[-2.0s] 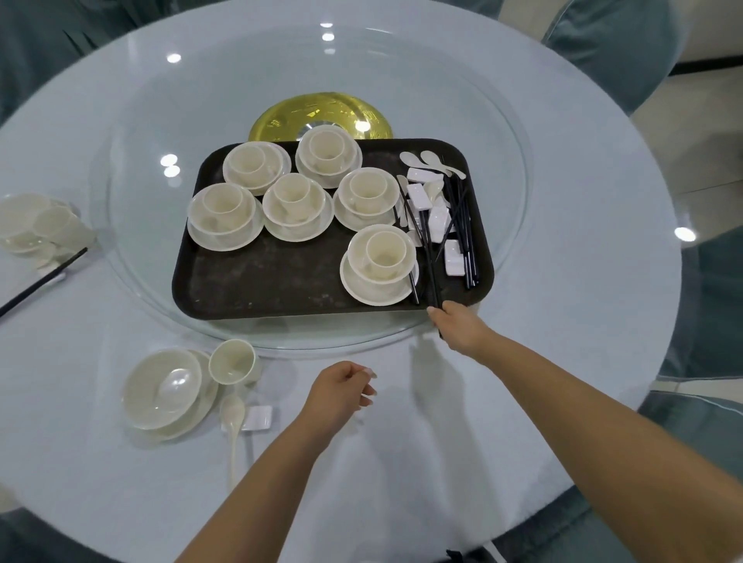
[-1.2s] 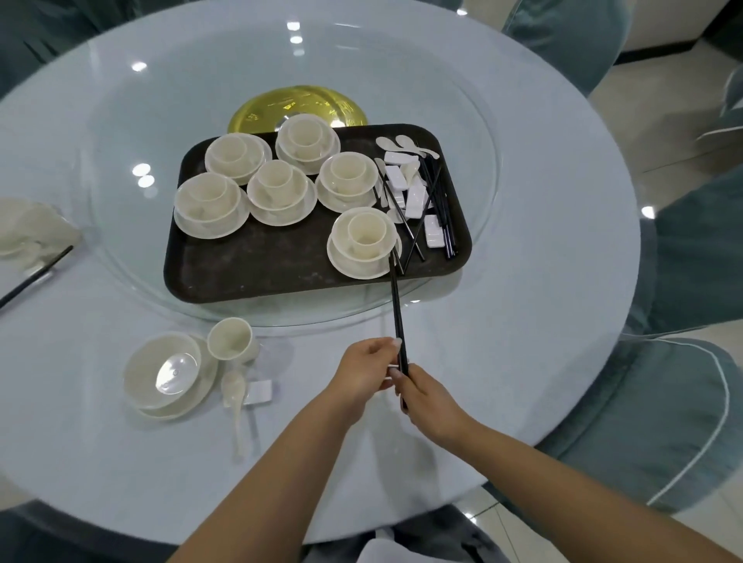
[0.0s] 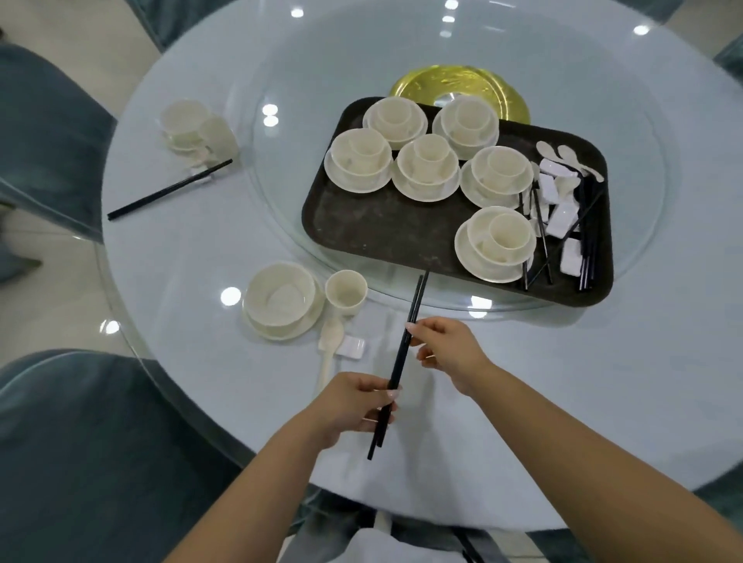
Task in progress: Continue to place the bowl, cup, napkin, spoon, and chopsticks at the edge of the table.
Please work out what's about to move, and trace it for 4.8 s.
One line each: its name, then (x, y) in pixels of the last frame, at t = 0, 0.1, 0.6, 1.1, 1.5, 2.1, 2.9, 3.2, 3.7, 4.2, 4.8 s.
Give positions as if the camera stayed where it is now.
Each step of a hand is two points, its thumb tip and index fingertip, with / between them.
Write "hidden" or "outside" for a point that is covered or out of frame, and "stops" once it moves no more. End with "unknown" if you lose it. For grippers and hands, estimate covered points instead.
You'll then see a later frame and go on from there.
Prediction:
pair of black chopsticks: (398, 363) (393, 362) (380, 367) (362, 365) (361, 364) (356, 365) (358, 352) (361, 347) (357, 359) (346, 374) (346, 379)
left hand: (398, 392)/(402, 392) (393, 389)/(398, 387) (383, 393)/(385, 394) (352, 389)/(345, 404) (341, 387)/(340, 398) (339, 382)/(339, 390) (409, 349)/(400, 342) (381, 359)/(377, 365) (349, 380)/(343, 361) (337, 388)/(337, 391) (339, 394)/(339, 396)
right hand: (407, 323)/(407, 330) (395, 328)/(396, 334) (379, 337)/(380, 343) (362, 342)/(364, 347) (361, 343)/(363, 346) (370, 347)/(365, 342) (475, 328)/(485, 294) (478, 334)/(491, 293) (474, 332)/(494, 292) (478, 335)/(494, 293) (486, 336)/(498, 293)

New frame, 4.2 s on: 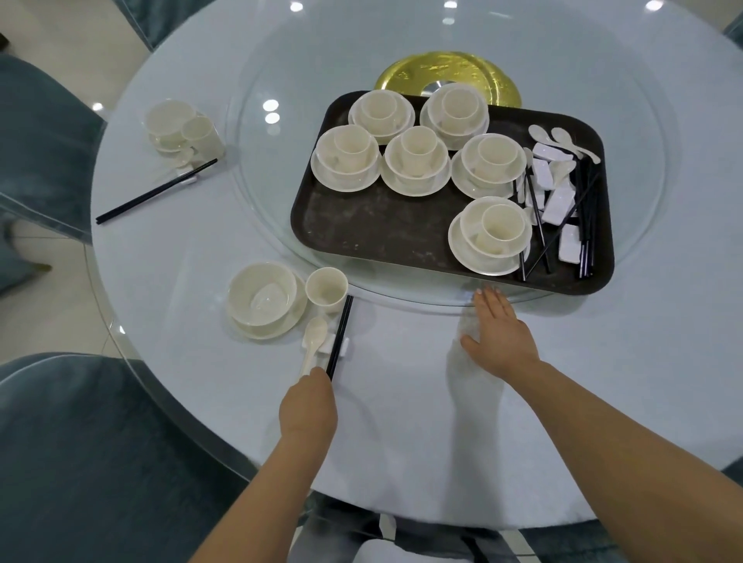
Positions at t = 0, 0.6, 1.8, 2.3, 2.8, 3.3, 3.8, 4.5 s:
dark brown serving tray: (455, 190) (459, 190) (481, 188) (483, 188) (496, 186) stops
left hand: (319, 386)/(320, 390) (321, 392)/(321, 395) (322, 395)/(326, 392) (343, 375)/(336, 374) (380, 387)/(362, 373) (404, 468)/(388, 443) (530, 533)/(501, 496) outside
right hand: (464, 330)/(480, 286) (472, 331)/(485, 286) (506, 328)/(527, 285) (513, 328)/(529, 285) (536, 326)/(560, 288) (536, 438)/(561, 397) (644, 524)/(666, 465) outside

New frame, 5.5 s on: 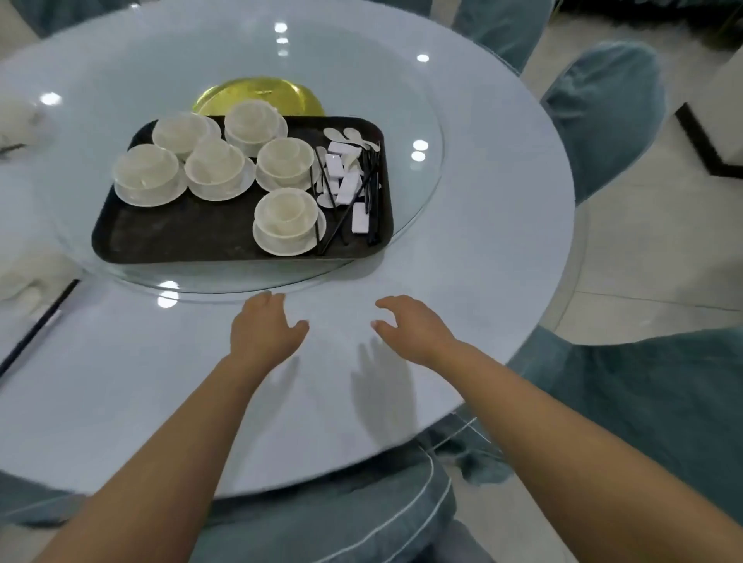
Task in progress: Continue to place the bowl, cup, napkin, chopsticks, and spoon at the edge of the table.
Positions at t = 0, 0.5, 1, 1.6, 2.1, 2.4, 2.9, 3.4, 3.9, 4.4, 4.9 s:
round glass turntable: (244, 157) (244, 157) (270, 152) (283, 152) stops
dark brown serving tray: (250, 189) (250, 189) (273, 189) (308, 177) stops
white bowl with saucer: (288, 222) (288, 222) (288, 222) (288, 222) (350, 205) (335, 210) (311, 275) (286, 346) (269, 355) (265, 348) (265, 345)
small white cup: (287, 210) (287, 210) (287, 210) (287, 210) (352, 194) (338, 199) (313, 267) (294, 325) (289, 288) (308, 294) (308, 294)
left hand: (304, 317)/(279, 293) (294, 312)/(259, 279) (320, 308)/(285, 272) (324, 224)/(315, 218) (338, 224)/(338, 223) (324, 232)/(325, 226) (298, 301)/(295, 297) (268, 380)/(268, 370) (229, 388)/(215, 372) (230, 374)/(224, 358) (228, 302)/(231, 290)
right hand: (374, 318)/(377, 299) (354, 274)/(348, 242) (377, 264)/(364, 235) (418, 216)/(412, 205) (420, 215)/(414, 198) (421, 215)/(415, 201) (399, 217)/(394, 210) (290, 347)/(286, 298) (274, 311)/(285, 268) (300, 312)/(305, 272) (339, 254)/(346, 243)

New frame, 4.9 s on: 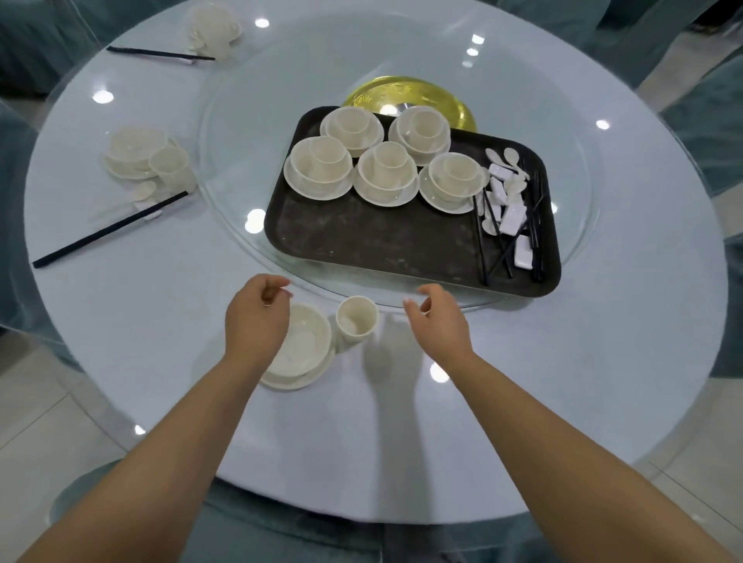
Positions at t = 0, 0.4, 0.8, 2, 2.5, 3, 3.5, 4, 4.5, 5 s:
white rectangular chopstick rest: (524, 252) (521, 247) (518, 248) (402, 333) (361, 380) (367, 376) (370, 364) (374, 356) stops
left hand: (279, 291)/(287, 281) (368, 285)/(378, 279) (391, 285)/(401, 278) (384, 316)/(393, 324) (339, 381)/(338, 368) (348, 396)/(360, 373) (350, 380)/(364, 366) (370, 344)/(373, 352) (432, 302)/(436, 310) (447, 305)/(454, 312)
right hand: (405, 298)/(418, 289) (512, 266)/(512, 258) (519, 269)/(519, 248) (421, 335)/(413, 331) (381, 390)/(381, 372) (391, 380)/(387, 371) (390, 366)/(385, 360) (445, 273)/(447, 285) (505, 233)/(499, 227) (494, 228)/(495, 231)

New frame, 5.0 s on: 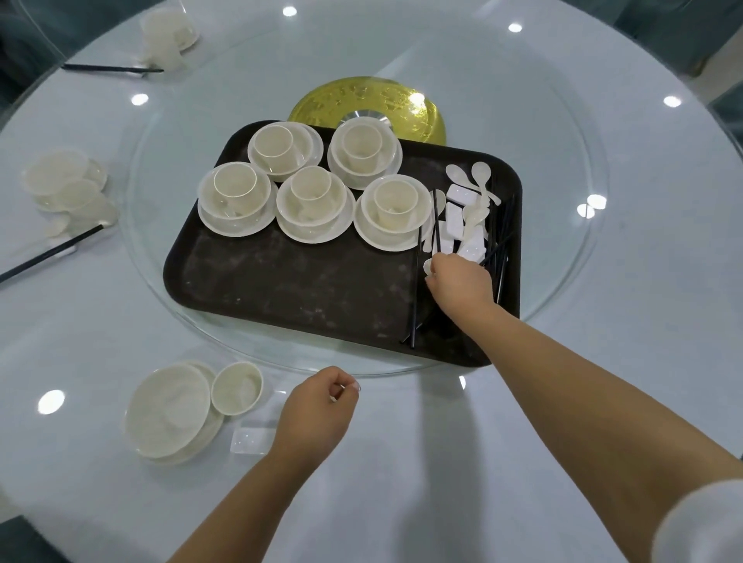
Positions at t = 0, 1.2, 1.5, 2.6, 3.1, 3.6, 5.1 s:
white rectangular chopstick rest: (254, 440) (254, 440) (255, 443) (259, 452) stops
white soup spoon: (433, 268) (293, 354) (253, 438) (232, 475) stops
left hand: (349, 380)/(354, 390) (305, 349)/(328, 355) (264, 432)/(282, 438) (236, 477)/(240, 490) (226, 472)/(236, 486) (226, 456)/(233, 483) (235, 450)/(217, 477)
right hand: (439, 271)/(441, 275) (282, 340)/(285, 352) (278, 412)/(274, 419) (272, 459)/(265, 433) (273, 460)/(265, 441) (274, 462)/(267, 439) (235, 509)/(225, 535)

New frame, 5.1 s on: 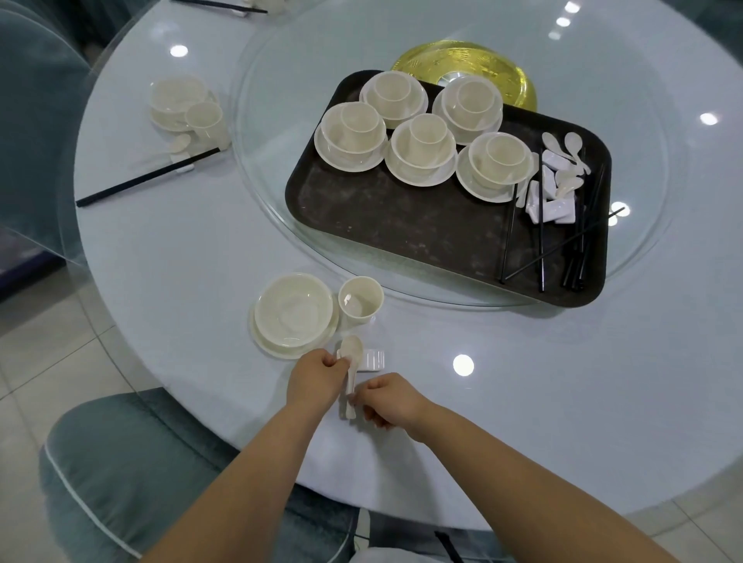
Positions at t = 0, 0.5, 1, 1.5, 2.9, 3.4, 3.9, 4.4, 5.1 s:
pair of black chopsticks: (549, 240) (549, 240) (549, 240) (549, 240) (555, 234) (543, 222) (446, 275) (417, 330) (383, 405)
left hand: (343, 355)/(332, 373) (343, 358)/(332, 374) (342, 361)/(339, 368) (342, 362)/(337, 370) (454, 308)/(448, 333) (457, 319)/(460, 326) (430, 363)/(418, 341) (402, 397)/(403, 399) (383, 479)/(380, 474)
right hand: (353, 398)/(355, 411) (358, 379)/(368, 398) (353, 378)/(352, 399) (355, 381)/(357, 402) (537, 252)/(537, 268) (512, 251)/(519, 264) (425, 317)/(427, 328) (401, 342)/(405, 361) (378, 394)/(387, 409)

